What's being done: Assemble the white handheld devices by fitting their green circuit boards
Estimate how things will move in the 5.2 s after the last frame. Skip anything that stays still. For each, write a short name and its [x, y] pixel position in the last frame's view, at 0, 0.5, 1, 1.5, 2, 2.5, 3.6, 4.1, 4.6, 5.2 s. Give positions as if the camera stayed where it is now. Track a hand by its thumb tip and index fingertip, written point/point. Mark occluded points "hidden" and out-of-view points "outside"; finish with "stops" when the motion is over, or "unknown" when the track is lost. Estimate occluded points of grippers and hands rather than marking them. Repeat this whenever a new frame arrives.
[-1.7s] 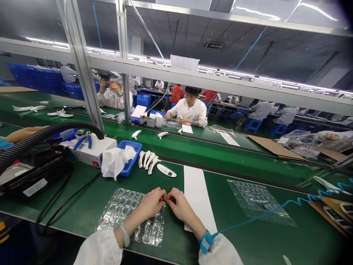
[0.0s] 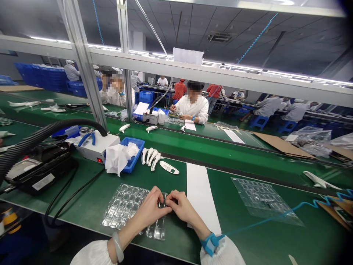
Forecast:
clear plastic sheet of display lenses: [134, 211] [134, 211] [134, 211] [134, 211] [134, 211] [134, 211] [134, 211] [134, 211] [137, 219] [141, 217]
left hand: [168, 208]/[161, 205] [162, 203]/[160, 208] [161, 203]/[159, 207] [161, 201]/[157, 206] [161, 207]/[163, 213] [149, 200]/[157, 200] [136, 198]/[142, 201] [137, 217]/[144, 209] [137, 221]/[144, 215] [137, 221]/[143, 216]
right hand: [168, 200]/[168, 207] [170, 202]/[169, 206] [171, 195]/[167, 196] [170, 194]/[168, 198] [173, 196]/[171, 199] [171, 200]/[165, 205] [172, 202]/[166, 207] [169, 202]/[166, 208] [172, 190]/[170, 192] [149, 182]/[149, 185]

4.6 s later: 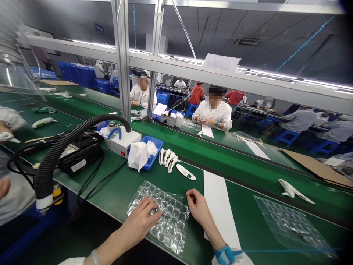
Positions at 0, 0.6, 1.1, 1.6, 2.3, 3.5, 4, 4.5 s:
clear plastic sheet of display lenses: [159, 217] [159, 215] [160, 213] [160, 213] [160, 213] [155, 192] stops
white device body with green circuit board: [290, 190] [290, 190] [290, 190] [290, 190] [290, 190] [248, 167] [235, 160] [222, 179]
left hand: [155, 219]/[163, 215] [155, 219]/[161, 215] [156, 217]/[163, 201] [156, 216]/[159, 196] [156, 215]/[161, 199] unknown
right hand: [190, 196]/[188, 197] [167, 182]/[167, 186] [179, 212]/[179, 212] [189, 216]/[181, 217] [181, 221]/[172, 213] [234, 169]/[238, 169] [230, 161]/[233, 160] [194, 220]/[190, 216]

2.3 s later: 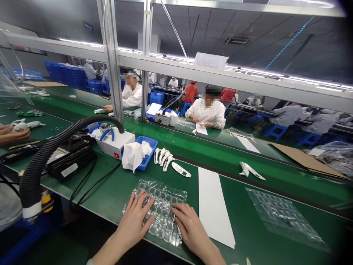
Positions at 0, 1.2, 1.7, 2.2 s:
clear plastic sheet of display lenses: [157, 212] [152, 192] stops
white device body with green circuit board: [247, 169] [241, 161] [229, 154] [225, 157]
right hand: [176, 218]/[167, 211] [226, 165]/[230, 164] [223, 157]/[226, 156] [188, 216]/[183, 213]

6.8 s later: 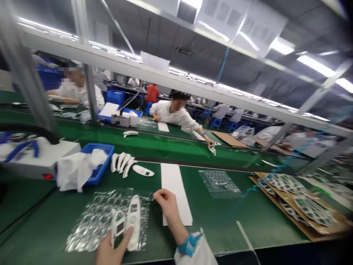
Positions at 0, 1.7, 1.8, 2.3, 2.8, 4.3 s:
white device body with green circuit board: [117, 228] [102, 230] [102, 233] [103, 243] outside outside
white front cover with buttons: [133, 222] [120, 224] [120, 227] [121, 236] outside outside
left hand: [133, 223]/[130, 226] [117, 224]/[116, 231] [120, 226]/[117, 235] [121, 236]/[117, 249] outside outside
right hand: [155, 195]/[156, 198] [147, 175]/[149, 176] [137, 195]/[139, 197] [121, 218]/[132, 212] outside outside

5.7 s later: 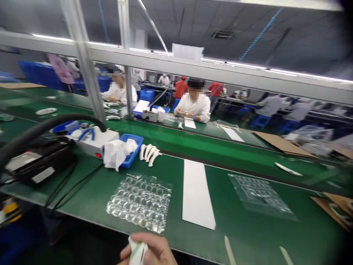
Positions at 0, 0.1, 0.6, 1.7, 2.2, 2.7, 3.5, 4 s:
white device body with green circuit board: hidden hidden hidden [182, 209] [173, 215] [171, 210] [190, 145] [161, 136]
white front cover with buttons: hidden hidden hidden [184, 209] [174, 215] [173, 210] [190, 144] [162, 136]
white device body with green circuit board: [154, 158] [154, 158] [154, 158] [154, 158] [154, 158] [154, 158] [158, 155] [162, 162]

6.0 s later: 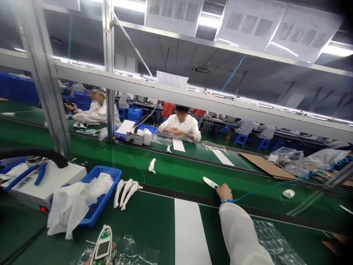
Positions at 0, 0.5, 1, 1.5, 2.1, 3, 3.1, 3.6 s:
white device body with green circuit board: hidden hidden hidden outside outside [121, 250] outside outside
white front cover with buttons: [212, 184] outside hidden hidden hidden outside outside hidden
small clear display lens: hidden hidden hidden hidden hidden [153, 258] [147, 261] outside
right hand: [218, 181]/[221, 181] outside [143, 264]/outside outside outside [160, 254]/[159, 264] [153, 252]/[154, 264] outside

